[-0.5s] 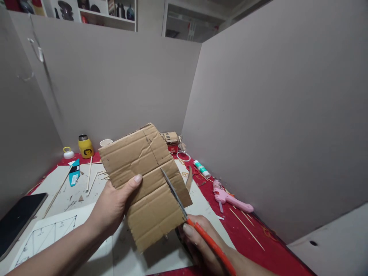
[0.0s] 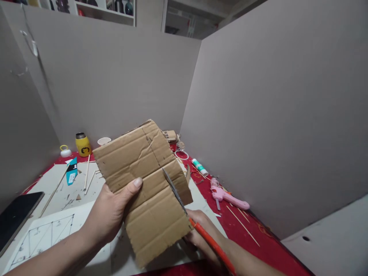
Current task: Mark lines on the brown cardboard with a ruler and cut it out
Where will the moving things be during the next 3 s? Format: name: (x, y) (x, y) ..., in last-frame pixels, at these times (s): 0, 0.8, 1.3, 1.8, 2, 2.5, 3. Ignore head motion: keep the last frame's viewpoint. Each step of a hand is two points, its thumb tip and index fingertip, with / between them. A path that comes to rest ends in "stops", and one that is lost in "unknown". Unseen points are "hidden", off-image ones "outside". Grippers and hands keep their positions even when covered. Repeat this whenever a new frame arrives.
brown cardboard sheet: (144, 188) (147, 190) (148, 194) (148, 194) (149, 195) (153, 201) (154, 204)
left hand: (140, 178)/(135, 161) (144, 179)/(138, 162) (144, 182)/(139, 165) (144, 181)/(139, 164) (145, 179)/(140, 163) (146, 181)/(139, 165) (147, 181)/(142, 165)
right hand: (174, 232)/(179, 234) (177, 229)/(180, 243) (179, 227)/(172, 234) (187, 233)/(176, 245) (189, 232)/(180, 249) (176, 232)/(168, 234) (172, 223)/(163, 229)

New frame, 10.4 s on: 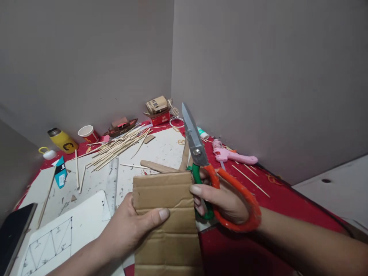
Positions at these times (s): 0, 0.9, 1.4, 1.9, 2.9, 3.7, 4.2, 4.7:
brown cardboard sheet: (167, 227) (168, 226) (170, 226) (170, 227) (165, 224) (152, 219) (160, 232) (152, 168)
scissors with orange and green handles: (204, 166) (202, 164) (204, 166) (206, 167) (203, 175) (209, 167) (202, 177) (231, 150)
left hand: (173, 209)/(176, 189) (162, 198)/(162, 197) (165, 199)/(163, 196) (156, 188)/(157, 184) (148, 181)/(152, 185) (134, 172)/(139, 174) (144, 181)/(153, 180) (138, 172)/(139, 172)
right hand: (186, 188)/(197, 206) (184, 182)/(193, 191) unknown

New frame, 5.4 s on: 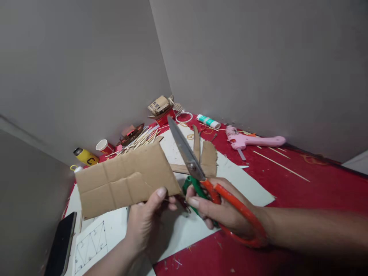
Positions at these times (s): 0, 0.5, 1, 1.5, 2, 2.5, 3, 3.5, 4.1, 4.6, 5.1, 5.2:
brown cardboard sheet: (127, 180) (86, 197) (91, 195) (96, 189) (97, 190) (100, 188) (102, 187) (107, 188) (107, 188) (113, 189) (113, 185) (111, 183)
scissors with orange and green handles: (201, 180) (189, 199) (188, 202) (189, 194) (188, 195) (186, 192) (187, 192) (187, 189) (187, 190) (186, 187) (186, 182) (189, 176)
left hand: (165, 188)/(167, 196) (137, 182)/(140, 182) (141, 175)/(146, 176) (148, 167)/(151, 171) (147, 167)/(151, 170) (147, 166)/(150, 170) (149, 167)/(151, 167) (153, 170)/(158, 173) (155, 171)/(158, 174) (156, 172)/(166, 178) (157, 173)/(163, 177) (156, 173)/(161, 175)
right hand: (181, 199)/(190, 201) (185, 215)/(179, 211) (179, 217)/(177, 213) (184, 203)/(187, 212) (179, 202)/(182, 213) (178, 201)/(190, 212) (179, 199)/(190, 211) (178, 196)/(189, 207) (178, 197)/(192, 210) (175, 195)/(183, 204) (177, 188)/(182, 200) (182, 180)/(184, 195)

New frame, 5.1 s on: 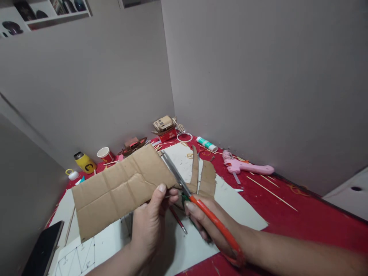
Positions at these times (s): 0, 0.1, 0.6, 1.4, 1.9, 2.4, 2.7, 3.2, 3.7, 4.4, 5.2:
brown cardboard sheet: (122, 190) (121, 188) (149, 182) (109, 188) (113, 189) (117, 189) (121, 189) (121, 193) (123, 194) (130, 192) (132, 193)
scissors with orange and green handles: (190, 196) (193, 191) (214, 174) (189, 211) (188, 210) (186, 206) (188, 205) (188, 206) (189, 205) (191, 202) (190, 201)
left hand: (166, 183)/(169, 189) (166, 183)/(168, 187) (191, 200)/(194, 205) (158, 177)/(157, 182) (161, 178)/(155, 178) (163, 178)/(159, 182) (169, 181)/(166, 187) (166, 181)/(171, 189) (168, 183)/(172, 192) (171, 186)/(175, 195) (170, 186)/(179, 199)
right hand: (183, 201)/(184, 215) (188, 193)/(186, 210) (192, 189)/(195, 194) (185, 225)/(181, 224) (179, 219)/(180, 224) (182, 214)/(182, 223) (183, 214)/(181, 220) (183, 212)/(188, 225) unknown

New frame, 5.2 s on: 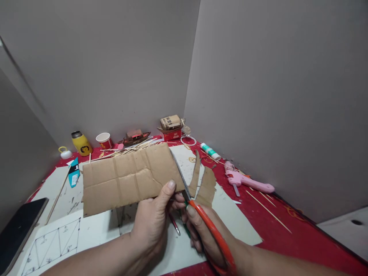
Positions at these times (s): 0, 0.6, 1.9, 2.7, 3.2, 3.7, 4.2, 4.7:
brown cardboard sheet: (132, 180) (152, 163) (128, 217) (172, 257) (177, 241) (190, 247) (188, 252) (163, 236)
scissors with orange and green handles: (190, 201) (220, 169) (197, 193) (208, 204) stops
left hand: (177, 181)/(180, 196) (188, 193)/(186, 194) (100, 198)/(114, 191) (146, 225)/(155, 217) (171, 250)/(169, 232) (190, 267)/(181, 239) (188, 263)/(184, 243) (155, 233)/(152, 221)
right hand: (185, 206)/(178, 217) (203, 172)/(199, 185) (183, 199)/(195, 203) (194, 267)/(189, 265) (201, 240)/(190, 245) (205, 220)/(178, 213) (195, 209)/(175, 208) (193, 200)/(193, 212)

